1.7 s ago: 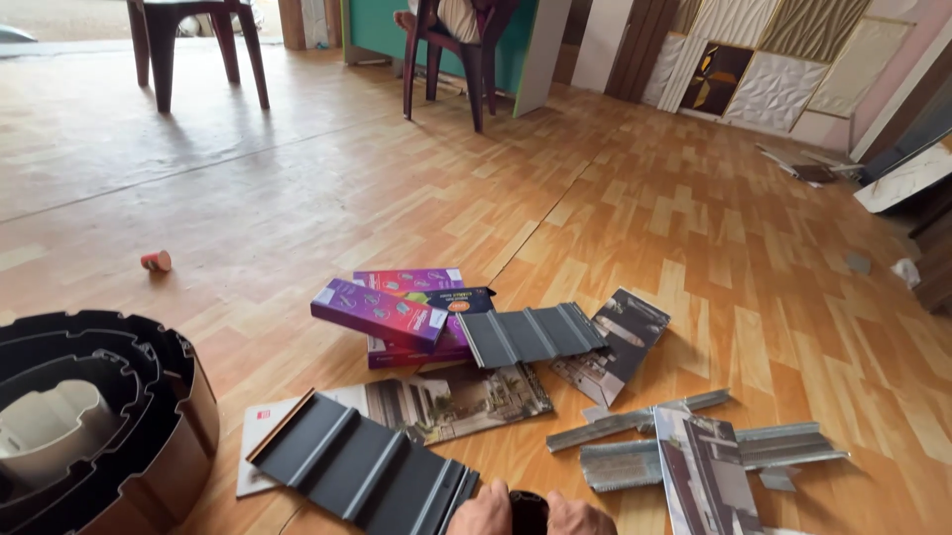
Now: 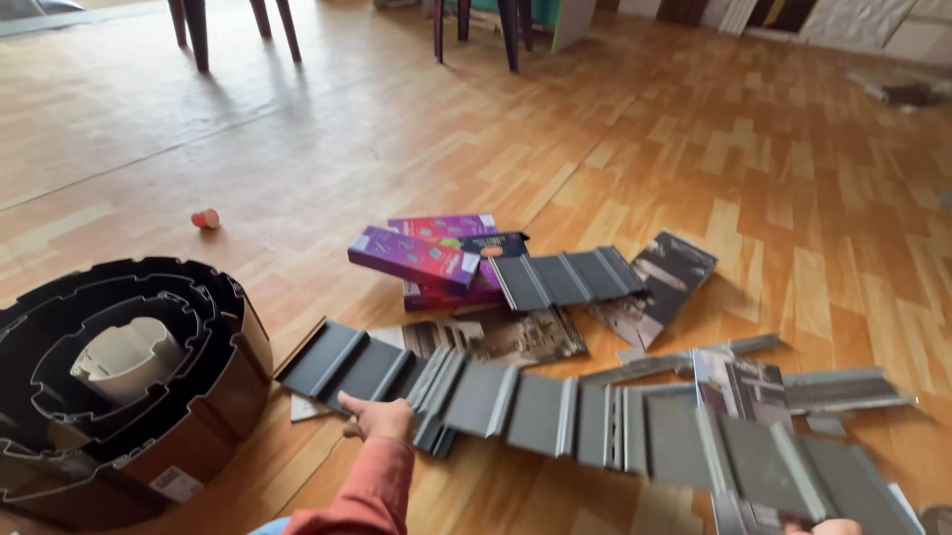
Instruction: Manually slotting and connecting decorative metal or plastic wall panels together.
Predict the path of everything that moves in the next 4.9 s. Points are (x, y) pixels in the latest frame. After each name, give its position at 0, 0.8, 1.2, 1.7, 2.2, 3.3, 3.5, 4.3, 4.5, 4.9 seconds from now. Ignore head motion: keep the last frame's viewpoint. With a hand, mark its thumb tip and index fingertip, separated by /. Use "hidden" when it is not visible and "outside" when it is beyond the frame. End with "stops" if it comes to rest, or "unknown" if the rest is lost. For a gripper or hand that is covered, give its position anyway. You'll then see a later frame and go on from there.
wood-grain panel with dark grey back: (361, 377) (404, 402) (422, 329) (535, 381) (410, 466) (401, 477) (434, 454) (465, 471) stops
black panel with grey back: (773, 468) (800, 513) (820, 505) (852, 474) (562, 514) (607, 494) (605, 489) outside outside outside
dark grey ribbed panel: (513, 406) (554, 414) stops
left hand: (405, 399)/(339, 396) (338, 439)/(310, 449) (324, 351)/(317, 359) (496, 446)/(499, 436) (467, 489)/(478, 491) (513, 519)/(504, 511) outside/(501, 534) (505, 508)/(493, 495) (504, 505)/(494, 495) (488, 486)/(488, 487)
right hand: (832, 520)/(830, 502) (890, 519)/(894, 513) (894, 524)/(919, 518) (916, 506)/(914, 501) (564, 519)/(563, 499) (613, 509)/(610, 478) (613, 504)/(607, 473) (608, 519)/(606, 491) stops

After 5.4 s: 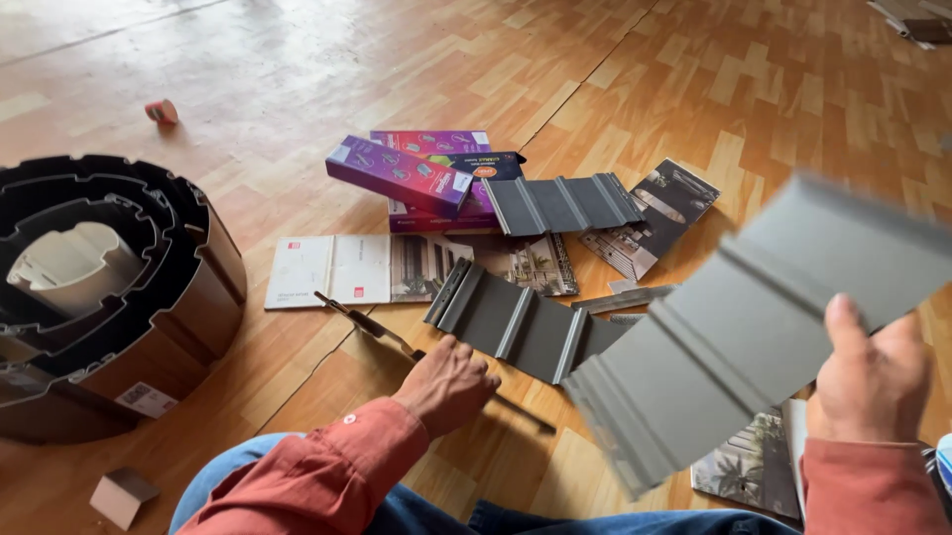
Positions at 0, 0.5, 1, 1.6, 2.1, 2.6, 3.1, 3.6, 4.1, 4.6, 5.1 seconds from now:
wood-grain panel with dark grey back: (424, 364) (406, 362) (406, 374) (470, 355) (464, 350) (476, 352) (478, 357) (465, 357) (468, 367) (459, 373) (458, 369)
black panel with grey back: (751, 327) (662, 441) (612, 446) (631, 441) (646, 422) (656, 417) (656, 420) (643, 430) (647, 440) (642, 443) (640, 443)
left hand: (474, 387)/(475, 382) (474, 374)/(475, 372) (473, 375)/(468, 378) (509, 400)/(558, 385) (489, 394)/(556, 390) (481, 388)/(555, 409) (472, 389)/(551, 404) (468, 385)/(546, 390) (477, 414)/(540, 384) (554, 494)/(577, 405) (542, 481)/(572, 401)
right hand: (821, 304)/(836, 297) (722, 400)/(732, 407) (597, 456)/(619, 395) (603, 370)/(622, 381) (616, 350)/(628, 376) (646, 336)/(660, 370) (637, 342)/(650, 371) (615, 351)/(631, 376) (609, 355)/(615, 375) (596, 359)/(604, 378) (599, 362)/(607, 382)

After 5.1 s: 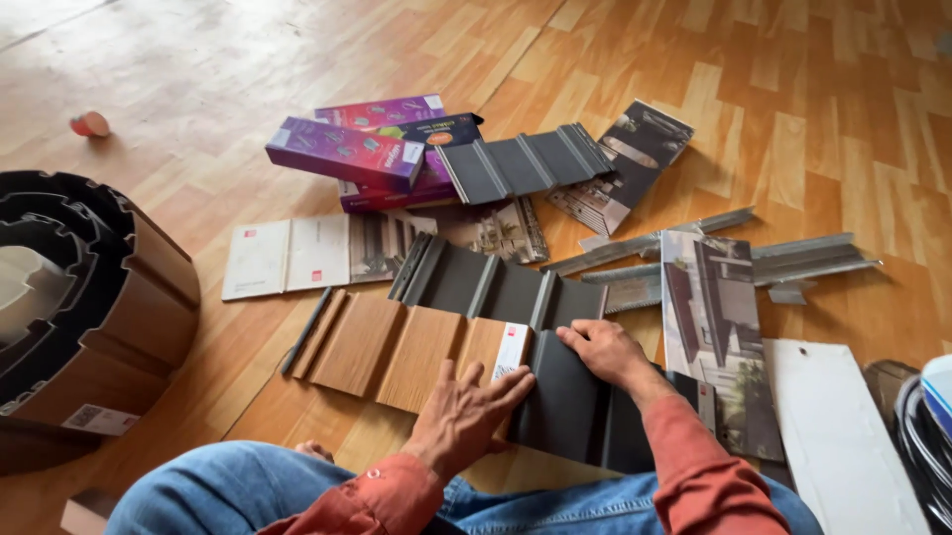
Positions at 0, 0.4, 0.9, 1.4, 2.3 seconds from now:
wood-grain panel with dark grey back: (409, 355) (394, 340) (376, 368) (347, 324) (321, 353)
black panel with grey back: (607, 407) (641, 352) (634, 419) (622, 400) (563, 429)
left hand: (504, 457)/(529, 374) (509, 407)/(497, 315) (336, 349)/(282, 310) (271, 280)/(258, 304) (311, 328)/(281, 314)
right hand: (560, 330)/(572, 349) (559, 331)/(585, 332) (568, 408)/(582, 404) (562, 407)/(562, 398) (586, 326)/(618, 308)

